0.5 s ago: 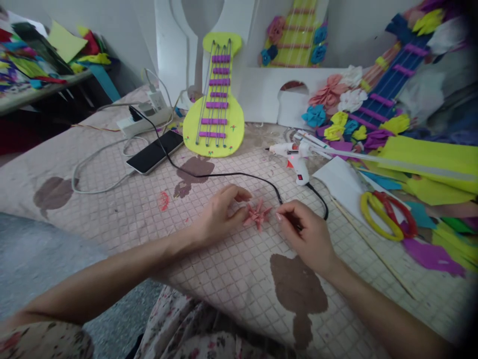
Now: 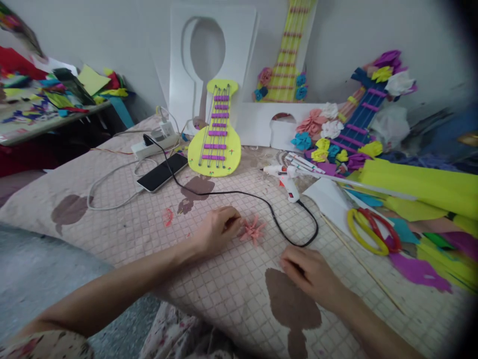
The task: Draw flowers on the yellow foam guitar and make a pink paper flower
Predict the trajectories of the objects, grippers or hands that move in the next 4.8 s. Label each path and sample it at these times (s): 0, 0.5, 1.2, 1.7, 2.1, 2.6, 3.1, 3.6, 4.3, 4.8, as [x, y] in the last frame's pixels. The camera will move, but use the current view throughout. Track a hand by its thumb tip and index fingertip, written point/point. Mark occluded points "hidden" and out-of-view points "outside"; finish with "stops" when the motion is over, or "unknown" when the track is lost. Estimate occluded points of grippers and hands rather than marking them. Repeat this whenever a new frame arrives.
thin wooden skewer: [361, 263] [361, 263] [361, 263] [361, 263] [361, 263] [346, 224] [296, 242] [305, 223] [295, 236] [286, 231]
left hand: [241, 220]/[239, 227] [242, 219]/[234, 231] [243, 220]/[233, 231] [244, 223]/[236, 230] [248, 232]/[238, 231] [244, 232]/[236, 231] [247, 238]/[242, 230] [250, 237]/[245, 236] [255, 218]/[255, 227] [254, 232]/[251, 227]
right hand: [282, 262]/[286, 272] [271, 260]/[276, 270] [295, 246]/[296, 253] [355, 234]/[358, 232] [351, 235]/[355, 242] [349, 231]/[349, 232] [294, 244]/[294, 245] [310, 232]/[302, 222] [297, 240]/[288, 232] [280, 231]/[274, 224]

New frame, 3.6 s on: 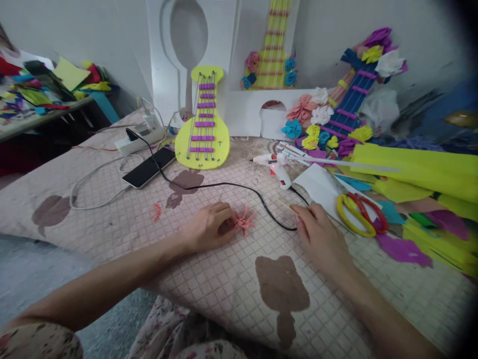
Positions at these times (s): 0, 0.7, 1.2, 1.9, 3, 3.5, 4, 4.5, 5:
pink paper flower: [243, 221] [248, 219] [250, 218] [249, 223] [249, 222] [250, 223] [256, 220] stops
thin wooden skewer: [294, 210] [283, 224] [275, 220] [273, 229] [270, 234] [277, 229] [284, 230] stops
left hand: [238, 228]/[234, 227] [244, 209]/[244, 218] [242, 222]/[240, 218] [237, 203]/[242, 204] [244, 211]/[243, 214] [252, 228]/[254, 220] [255, 229]/[254, 228] stops
right hand: [299, 219]/[292, 210] [286, 228]/[277, 221] [269, 220]/[263, 214] [264, 230]/[262, 229] [262, 236]/[257, 230] [268, 230]/[262, 228] [265, 232]/[259, 230] stops

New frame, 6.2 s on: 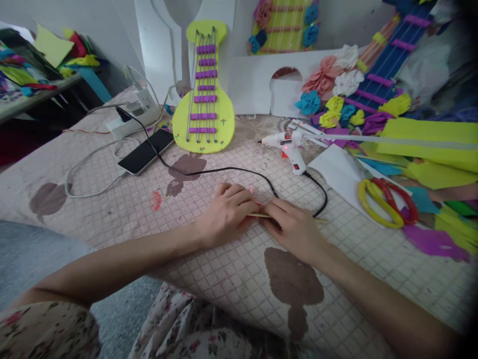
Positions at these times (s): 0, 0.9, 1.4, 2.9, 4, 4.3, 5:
pink paper flower: [259, 207] [257, 207] [254, 204] [251, 205] [250, 202] stops

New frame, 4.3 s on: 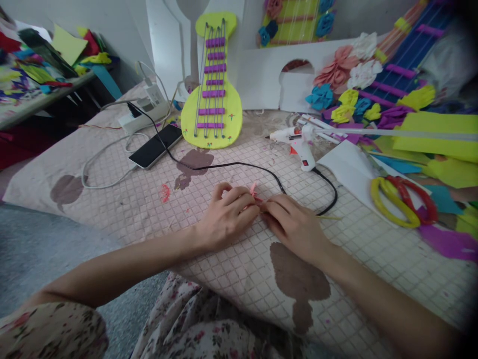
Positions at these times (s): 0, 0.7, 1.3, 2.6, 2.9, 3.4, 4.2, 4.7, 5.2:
left hand: [256, 212]/[260, 212] [254, 210]/[257, 210] [256, 209]/[257, 208] [254, 212]/[256, 210] [253, 212]/[253, 211] [253, 215]/[253, 213] [251, 217]/[250, 217] [250, 219]/[254, 219] [249, 217]/[254, 213]

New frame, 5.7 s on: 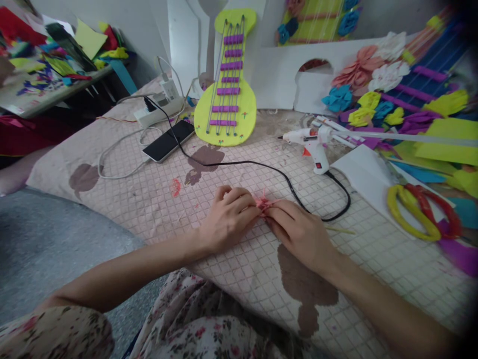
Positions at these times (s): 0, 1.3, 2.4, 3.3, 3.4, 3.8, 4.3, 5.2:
pink paper flower: [263, 204] [264, 206] [264, 211] [266, 213] [266, 213] [264, 216] stops
thin wooden skewer: [308, 223] [304, 225] [307, 228] [301, 227] [301, 227] [296, 227] [297, 234] [304, 240]
left hand: [261, 215]/[261, 213] [261, 217]/[261, 215] [259, 220]/[260, 220] [259, 220]/[259, 219] [258, 220]/[259, 219] [258, 223]/[258, 221] [262, 231]/[259, 225] [258, 233]/[263, 234]
right hand: [271, 220]/[262, 212] [271, 220]/[264, 215] [269, 226]/[264, 220] [265, 232]/[266, 240] [263, 234]/[264, 240] [277, 228]/[274, 225] [277, 234]/[276, 234] [268, 236]/[260, 230]

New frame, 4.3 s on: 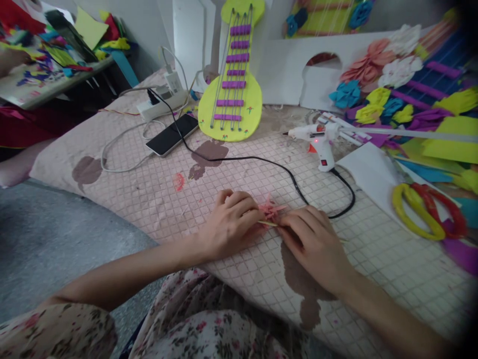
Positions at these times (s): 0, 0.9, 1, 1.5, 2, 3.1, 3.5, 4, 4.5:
pink paper flower: [269, 211] [269, 213] [269, 213] [268, 213] [268, 215] [270, 218] [270, 220] stops
thin wooden skewer: [301, 230] [309, 235] [309, 236] [308, 239] [309, 238] [309, 236] [306, 234] [308, 242] [306, 244]
left hand: [266, 226]/[263, 220] [262, 228]/[267, 230] [263, 228]/[266, 230] [263, 226]/[267, 222] [264, 225]/[264, 223] [262, 225]/[264, 224] stops
right hand: [281, 229]/[279, 229] [272, 232]/[264, 225] [272, 231]/[265, 225] [273, 232]/[266, 225] [274, 232]/[268, 226] [275, 235]/[278, 245] [275, 241]/[273, 235] [277, 235]/[274, 233] [277, 235]/[274, 232]

